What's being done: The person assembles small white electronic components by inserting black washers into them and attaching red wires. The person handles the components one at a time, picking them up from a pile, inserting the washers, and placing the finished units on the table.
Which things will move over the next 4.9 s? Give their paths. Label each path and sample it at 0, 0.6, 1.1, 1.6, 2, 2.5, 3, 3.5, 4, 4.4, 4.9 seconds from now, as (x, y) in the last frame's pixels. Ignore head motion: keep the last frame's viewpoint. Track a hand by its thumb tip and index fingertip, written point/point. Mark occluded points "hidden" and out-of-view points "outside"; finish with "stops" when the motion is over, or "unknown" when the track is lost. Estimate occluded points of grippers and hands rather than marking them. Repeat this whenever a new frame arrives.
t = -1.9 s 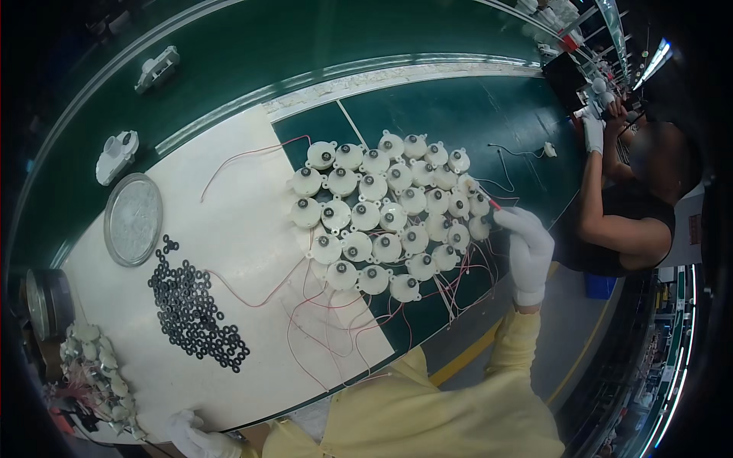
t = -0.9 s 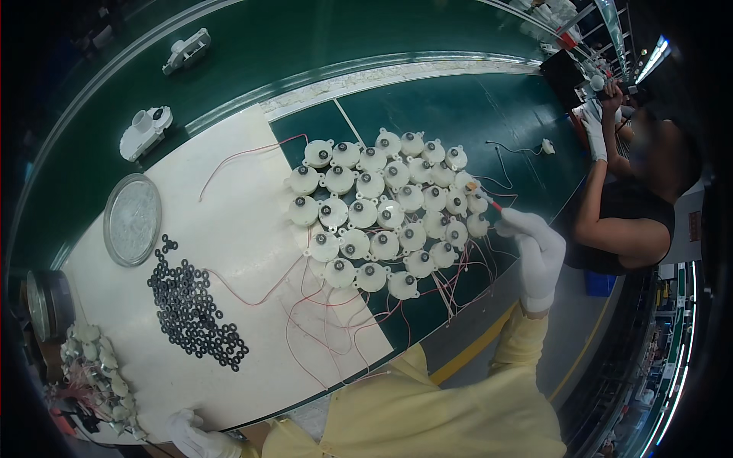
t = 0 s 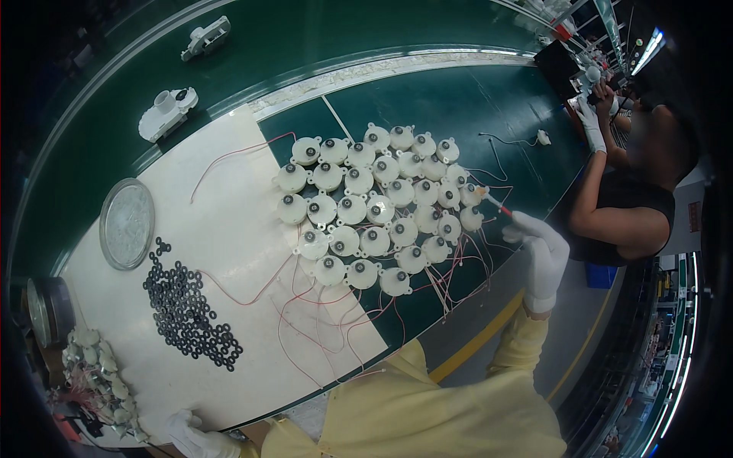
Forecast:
small red-handled brush: (504, 210) (498, 215) (479, 225) (482, 219) (488, 230) (487, 237) (512, 248) (503, 245) (505, 246) (519, 257) (242, 339)
left hand: (180, 423)/(183, 415) (182, 433)/(183, 423) (182, 438)/(181, 428) (185, 439)/(185, 431) (189, 440)/(190, 432) (193, 443)/(194, 434) (189, 444)/(190, 434) (187, 443)/(189, 435) (185, 444)/(189, 437) (187, 444)/(189, 437) (195, 430)/(193, 425)
right hand: (528, 242)/(513, 215) (518, 254)/(508, 217) (522, 235)/(491, 218) (521, 229)/(494, 214) (517, 258)/(502, 232) (517, 270)/(500, 245) (531, 284)/(523, 251) (521, 276)/(510, 254) (525, 277)/(515, 248) (535, 286)/(528, 258) (323, 366)/(238, 358)

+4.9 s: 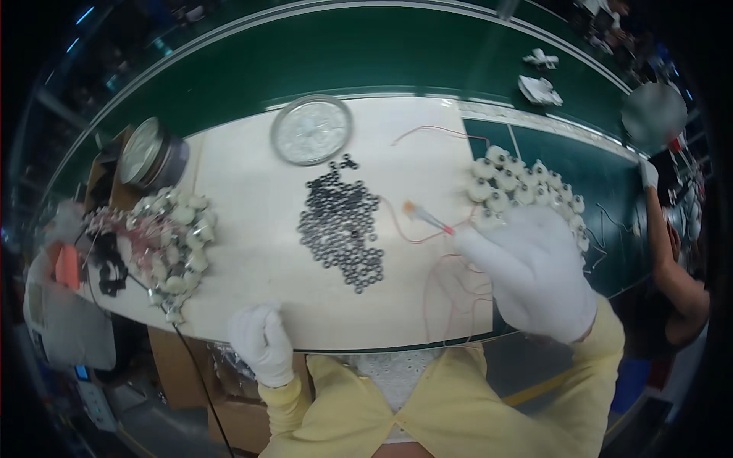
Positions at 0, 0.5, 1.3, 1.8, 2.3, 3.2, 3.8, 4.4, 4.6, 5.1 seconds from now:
small red-handled brush: (444, 228) (319, 141) (327, 150) (332, 156) stops
batch of white motors with black washers: (525, 197) (525, 197) (525, 197) (533, 219) (532, 219) (538, 218) (588, 213) (629, 197) stops
left hand: (273, 313)/(276, 307) (248, 291)/(229, 269) (391, 257)/(408, 163) (434, 241)/(452, 154) (439, 240)/(456, 155) (438, 235)/(462, 158) (529, 230)/(526, 153) (597, 209)/(588, 175) (595, 204)/(599, 176) (347, 305)/(329, 215)
right hand: (499, 269)/(464, 226) (358, 159)/(322, 142) (415, 341)/(414, 294) (443, 317)/(453, 269) (447, 314)/(451, 271) (446, 311)/(452, 270) (548, 295)/(545, 278) (616, 250)/(614, 238) (611, 249)/(612, 236) (588, 143)/(590, 144)

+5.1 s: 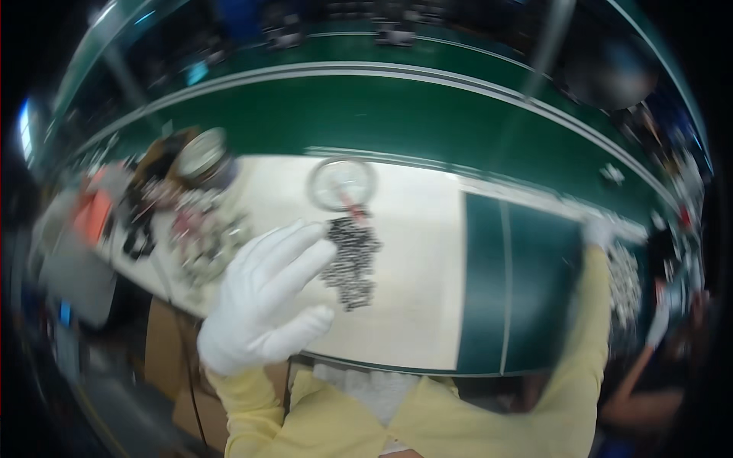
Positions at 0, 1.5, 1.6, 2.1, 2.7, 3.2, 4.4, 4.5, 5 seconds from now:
bundle of white motors with red wires: (206, 240) (206, 240) (206, 240) (199, 231) (211, 241) (204, 242) (205, 239) (206, 239) (238, 235)
small yellowish cutter: hidden hidden (163, 214) (233, 216) (197, 227) (190, 233) (195, 226) (193, 227) (105, 229)
left hand: (331, 311)/(332, 249) (179, 224)/(177, 223) (172, 224)/(171, 225) (213, 230)/(207, 213) (204, 243)/(192, 233) (192, 245)/(183, 228) (195, 249)/(182, 220) (197, 249)/(183, 220) (226, 236)/(223, 227)
right hand: (593, 224)/(595, 225) (245, 250)/(233, 237) (225, 253)/(223, 243) (237, 219)/(240, 220) (201, 229)/(200, 225) (198, 232)/(196, 225) (203, 224)/(201, 228) (201, 224)/(198, 228) (120, 222)/(118, 223)

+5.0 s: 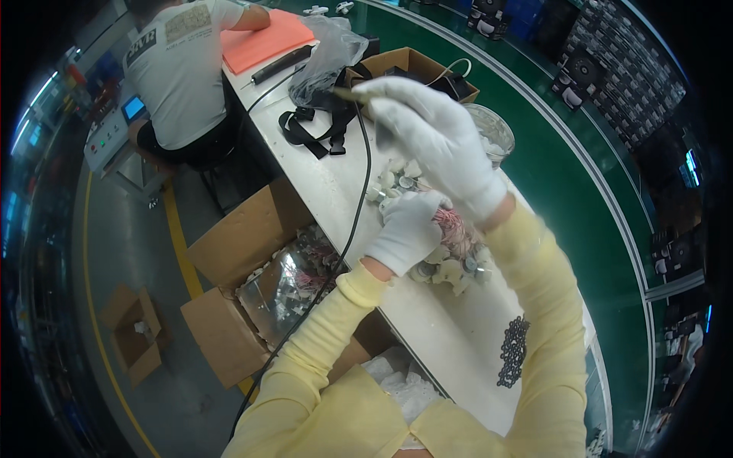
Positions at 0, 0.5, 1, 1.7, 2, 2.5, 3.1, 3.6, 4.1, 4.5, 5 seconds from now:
small red-handled brush: hidden hidden hidden hidden (552, 303) (552, 303) (552, 303) (552, 303) (552, 303) (552, 303) (557, 285)
bundle of white motors with red wires: (441, 231) (445, 227) (464, 221) (430, 218) (437, 222) stops
small yellowish cutter: (348, 95) (392, 160) (392, 160) hidden hidden hidden hidden hidden hidden hidden hidden
white geared motor with red wire: hidden hidden hidden (505, 255) (539, 328) (562, 406) (570, 391) (562, 394) stops
left hand: (431, 223)/(435, 211) (425, 210)/(438, 196) (473, 147)/(487, 138) (428, 241)/(414, 196) (425, 249)/(415, 203) (499, 353)/(529, 328) (505, 367)/(528, 330) (509, 375)/(531, 338) (512, 379)/(534, 343) (536, 358)/(548, 342) (539, 293)/(537, 289)
right hand: (381, 113)/(362, 103) (442, 148)/(445, 117) (465, 249)/(475, 235) (504, 255)/(510, 253) (577, 371)/(590, 366) (560, 413)/(558, 409) (566, 391)/(577, 371) (553, 392)/(563, 388) (554, 391)/(563, 387) (555, 393)/(561, 390) (571, 376)/(582, 367)

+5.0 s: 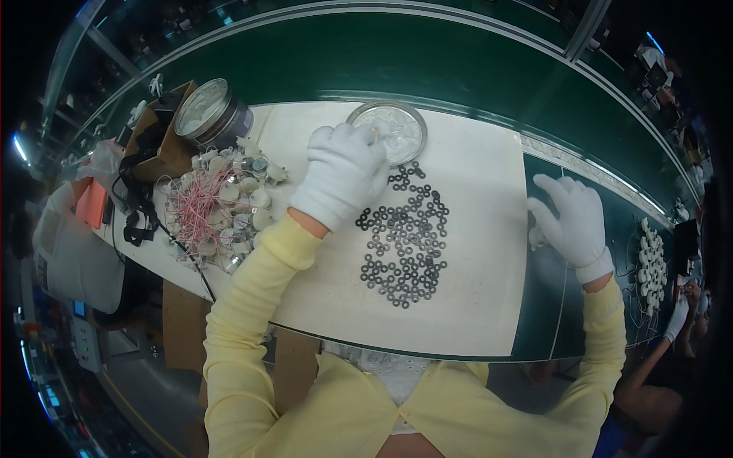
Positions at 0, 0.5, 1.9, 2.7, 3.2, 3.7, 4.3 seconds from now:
small red-handled brush: (376, 137) (352, 150) (288, 141) stops
bundle of white motors with red wires: (218, 206) (218, 206) (251, 241) (254, 225) stops
round metal lid with grease: (387, 133) (351, 124) (302, 121) stops
white geared motor with red wire: (538, 237) hidden (533, 235) (473, 272) (461, 263) (470, 277) (512, 256)
left hand: (382, 160)/(374, 160) (300, 258)/(294, 251) (299, 177)/(294, 158) (311, 276)/(304, 237) (301, 295)/(304, 271) (300, 298)/(292, 260) (304, 291)/(288, 254)
right hand: (530, 206)/(536, 184) (398, 137)/(410, 132) (527, 240)/(535, 215) (481, 281)/(476, 257) (467, 276)/(459, 248) (477, 291)/(474, 273) (524, 244)/(519, 229)

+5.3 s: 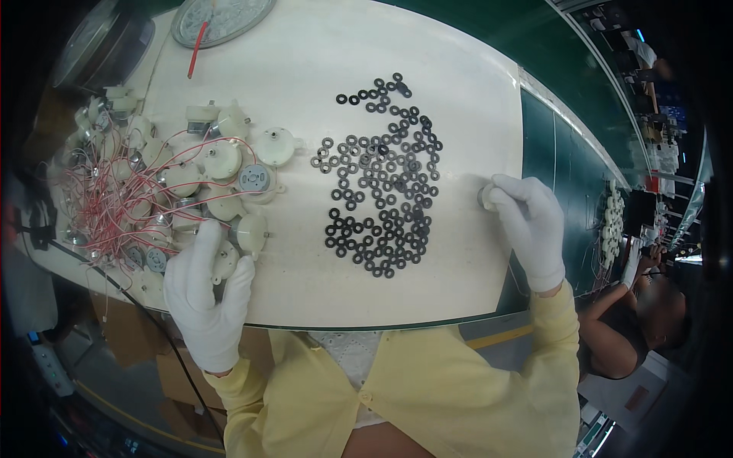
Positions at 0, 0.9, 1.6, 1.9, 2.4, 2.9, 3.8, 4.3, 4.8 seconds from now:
white geared motor with red wire: (491, 197) (535, 171) stops
white geared motor with red wire: (223, 261) (229, 262) (226, 262) (227, 261) (252, 320) (332, 344) (479, 225) (465, 217) (470, 221)
white geared motor with red wire: (160, 296) (160, 296) (160, 296) (160, 296) (160, 296) (160, 296) (194, 284) (210, 279) (218, 282)
left hand: (246, 262)/(211, 221) (250, 258)/(217, 218) (248, 259)/(217, 219) (248, 259)/(212, 220) (282, 325)/(226, 283) (355, 374)/(321, 296) (208, 285)/(205, 269) (208, 278)/(188, 255) (237, 270)/(210, 245)
right hand: (487, 203)/(494, 186) (450, 251)/(451, 210) (437, 269)/(434, 233) (471, 233)/(452, 203) (401, 328)/(392, 294) (334, 347)/(317, 315) (481, 235)/(482, 213) (469, 231)/(463, 201) (488, 234)/(469, 219)

